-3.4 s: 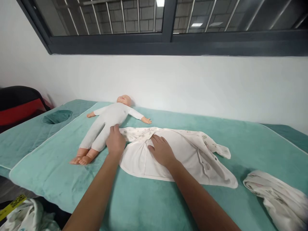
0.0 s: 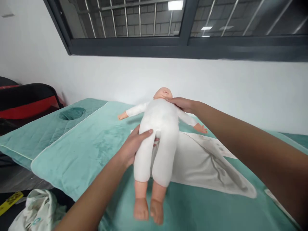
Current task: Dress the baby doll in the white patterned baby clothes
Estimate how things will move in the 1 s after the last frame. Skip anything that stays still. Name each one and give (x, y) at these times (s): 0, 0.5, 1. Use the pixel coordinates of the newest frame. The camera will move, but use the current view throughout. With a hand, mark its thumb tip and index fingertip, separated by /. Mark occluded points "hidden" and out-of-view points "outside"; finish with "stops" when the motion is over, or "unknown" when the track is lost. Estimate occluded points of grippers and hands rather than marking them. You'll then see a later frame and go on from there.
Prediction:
baby doll with white cloth body: (160, 125) (204, 157) (197, 154)
left hand: (154, 132)/(153, 125) (205, 170)/(191, 156) (174, 148)/(176, 147)
right hand: (164, 101)/(161, 107) (199, 125)/(196, 120) (165, 137)/(164, 132)

